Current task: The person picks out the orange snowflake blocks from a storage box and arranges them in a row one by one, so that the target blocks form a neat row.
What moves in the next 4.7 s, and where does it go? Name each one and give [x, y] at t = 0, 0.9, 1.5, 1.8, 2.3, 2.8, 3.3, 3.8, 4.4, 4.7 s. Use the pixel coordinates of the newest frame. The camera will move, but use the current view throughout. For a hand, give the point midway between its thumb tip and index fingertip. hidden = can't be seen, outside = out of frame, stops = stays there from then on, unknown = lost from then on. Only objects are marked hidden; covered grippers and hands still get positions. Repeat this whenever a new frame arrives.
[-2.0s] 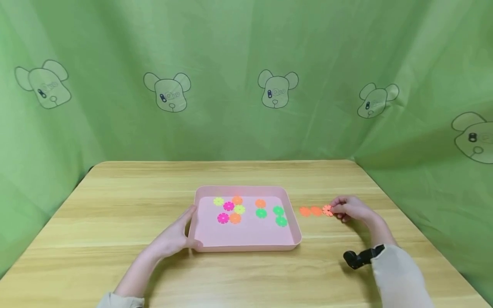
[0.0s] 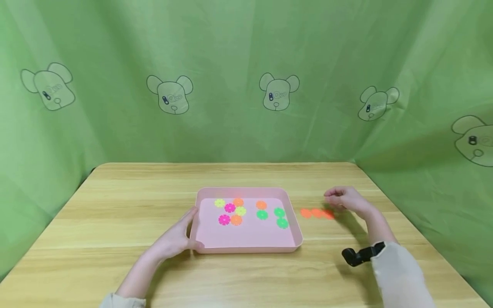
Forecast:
right hand: [336, 196] [285, 185] [253, 198] [249, 204] [247, 211] [246, 216] [247, 217] [248, 218] [250, 213] [250, 211]

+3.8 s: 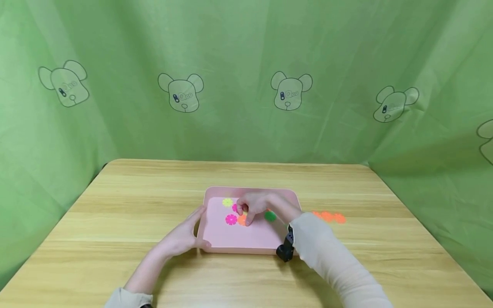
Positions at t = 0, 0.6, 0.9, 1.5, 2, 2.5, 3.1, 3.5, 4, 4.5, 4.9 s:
orange snowflake block: [243, 219] [243, 216] [244, 216] [249, 211] [258, 204] [274, 198] [305, 198] [326, 200] [348, 209] [353, 216] [353, 218]
right hand: [256, 219] [258, 214] [258, 212] [263, 206] [272, 201] [289, 195] [319, 195] [339, 200] [361, 207] [366, 215] [367, 217]

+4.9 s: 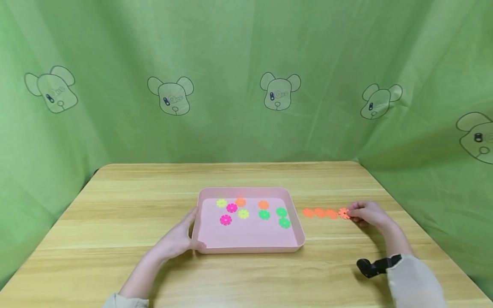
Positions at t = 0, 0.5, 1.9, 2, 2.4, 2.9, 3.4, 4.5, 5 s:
right hand: [358, 212] [358, 212] [355, 210] [354, 207] [341, 190] [311, 176] [278, 179] [254, 201] [254, 205]

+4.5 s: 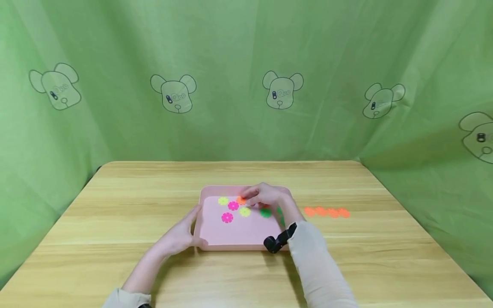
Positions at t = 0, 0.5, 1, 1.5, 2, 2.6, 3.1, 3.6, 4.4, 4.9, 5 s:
orange snowflake block: [242, 200] [244, 205] [244, 206] [245, 205] [253, 197] [274, 191] [305, 190] [333, 198] [356, 206] [358, 211] [357, 211]
right hand: [256, 200] [256, 203] [256, 205] [257, 201] [266, 194] [288, 187] [318, 189] [344, 195] [368, 204] [370, 207] [369, 208]

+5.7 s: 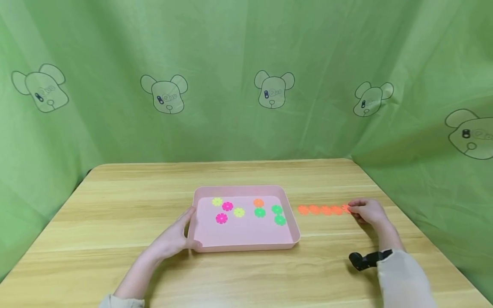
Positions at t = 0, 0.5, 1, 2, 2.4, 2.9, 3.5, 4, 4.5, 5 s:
right hand: [358, 207] [358, 207] [359, 202] [311, 176] [285, 179] [269, 192] [269, 198] stops

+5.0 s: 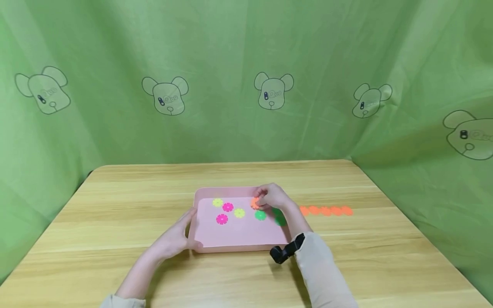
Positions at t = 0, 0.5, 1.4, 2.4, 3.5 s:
orange snowflake block: [256, 203] [261, 198] [310, 188] [350, 197] [358, 209]
right hand: [269, 200] [274, 194] [322, 187] [359, 193] [370, 207]

